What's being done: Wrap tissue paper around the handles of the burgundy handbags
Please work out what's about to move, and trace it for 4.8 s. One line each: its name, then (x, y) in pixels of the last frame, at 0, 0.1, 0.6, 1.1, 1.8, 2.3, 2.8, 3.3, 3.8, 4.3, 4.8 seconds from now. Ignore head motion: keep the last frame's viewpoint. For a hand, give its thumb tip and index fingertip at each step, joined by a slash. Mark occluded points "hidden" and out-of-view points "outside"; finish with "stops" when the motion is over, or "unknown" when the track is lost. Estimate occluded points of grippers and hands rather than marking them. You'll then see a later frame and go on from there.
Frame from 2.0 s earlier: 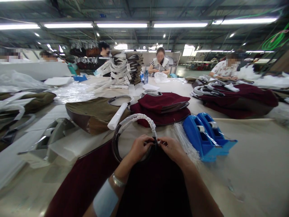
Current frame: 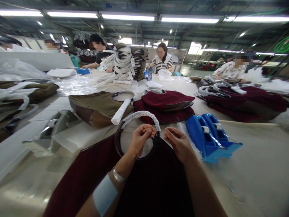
left hand: (153, 129)/(152, 127) (152, 129)/(152, 127) (156, 132)/(157, 130) (157, 134)/(156, 130) (157, 135)/(156, 129) (157, 135)/(156, 130) (156, 136)/(155, 132) (154, 132)/(153, 131) (159, 143)/(155, 136) (158, 143)/(156, 142) (150, 142)/(149, 140)
right hand: (167, 132)/(165, 130) (169, 131)/(167, 129) (160, 133)/(160, 127) (159, 133)/(158, 130) (160, 134)/(158, 132) (161, 134)/(157, 133) (159, 135)/(156, 135) (164, 133)/(159, 126) (168, 131)/(163, 129) (162, 135)/(159, 139) (158, 142)/(154, 138)

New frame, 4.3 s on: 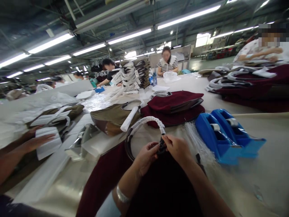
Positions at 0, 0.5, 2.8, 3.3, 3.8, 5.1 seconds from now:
white tissue paper sheet: (100, 143) (100, 143) (97, 144) (114, 109) (176, 160) (164, 161)
left hand: (160, 145)/(160, 144) (153, 144)/(154, 142) unknown
right hand: (164, 137)/(162, 141) (162, 143)/(159, 140) (112, 141)/(108, 142) (128, 101)/(130, 103) (185, 117)/(190, 126) (173, 141)/(170, 145)

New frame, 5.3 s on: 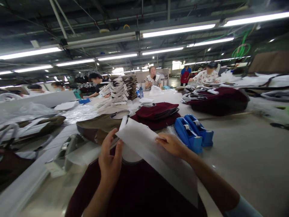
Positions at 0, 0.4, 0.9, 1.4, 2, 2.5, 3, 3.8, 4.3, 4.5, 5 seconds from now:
white tissue paper sheet: (156, 156) (157, 182) (158, 184) (158, 189) (158, 188) (157, 187) (157, 188) (158, 190) (160, 188) (160, 188) (162, 191)
left hand: (123, 141)/(118, 131) (147, 156)/(147, 157) (148, 158)/(149, 159) (146, 158)/(147, 158) (146, 162)/(145, 163) (145, 159)/(145, 159) (145, 162)/(142, 165) (144, 165)/(142, 166) (144, 163)/(139, 168) (144, 162)/(141, 166) (145, 166)/(138, 171)
right hand: (157, 139)/(158, 144) (150, 158)/(151, 163) (151, 160)/(152, 165) (149, 156)/(150, 162) (148, 161)/(149, 165) (148, 157)/(150, 163) (148, 161)/(148, 164) (149, 163)/(148, 166) (149, 162)/(149, 164) (147, 159)/(146, 163) (149, 165)/(149, 166)

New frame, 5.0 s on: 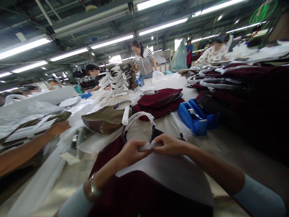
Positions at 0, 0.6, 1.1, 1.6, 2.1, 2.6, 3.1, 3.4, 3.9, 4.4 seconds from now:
white tissue paper sheet: (167, 172) (171, 171) (172, 169) (172, 169) (172, 168) (174, 167) stops
left hand: (150, 151)/(144, 156) (149, 147)/(145, 150) (151, 148)/(147, 152) (150, 147)/(148, 149) (151, 149)/(147, 152) (151, 148)/(149, 149) (151, 147)/(148, 151) (150, 146)/(147, 149) (150, 149)/(148, 150) (152, 148)/(151, 149)

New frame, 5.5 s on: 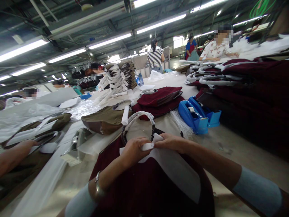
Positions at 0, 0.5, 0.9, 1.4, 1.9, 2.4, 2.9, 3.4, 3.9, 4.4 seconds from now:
left hand: (151, 148)/(151, 149) (151, 152)/(149, 152) (151, 149)/(147, 153) (152, 150)/(149, 151) (152, 151)/(147, 152) (152, 149)/(147, 149) (152, 150)/(146, 154) (150, 149)/(145, 151) (151, 150)/(145, 154) (151, 153)/(146, 154)
right hand: (152, 146)/(152, 148) (155, 150)/(157, 152) (152, 148)/(152, 148) (154, 149)/(154, 150) (156, 150)/(156, 151) (155, 151)/(155, 151) (155, 150)/(157, 151) (154, 152)/(156, 153) (152, 149)/(155, 151) (154, 152)/(157, 153)

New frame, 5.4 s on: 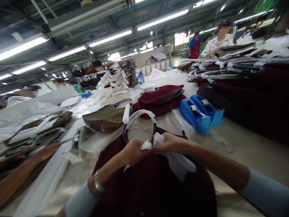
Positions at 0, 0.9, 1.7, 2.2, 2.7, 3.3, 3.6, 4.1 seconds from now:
white tissue paper sheet: (175, 160) (167, 147) (150, 134) (163, 128) (187, 136) (178, 164) (176, 163) (154, 148)
torn piece of white tissue paper: hidden (109, 122) (109, 132) stops
left hand: (152, 152)/(145, 154) (114, 122)/(106, 113) (140, 125)/(140, 125) (154, 123)/(153, 111) (142, 124)/(147, 120) (161, 133)/(155, 125) (154, 131)/(152, 121) (152, 124)/(150, 124)
right hand: (154, 150)/(158, 151) (161, 127)/(158, 122) (171, 123)/(169, 121) (167, 125)/(167, 123) (186, 126)/(185, 126) (181, 150)/(179, 148) (176, 149)/(173, 147) (157, 139)/(155, 137)

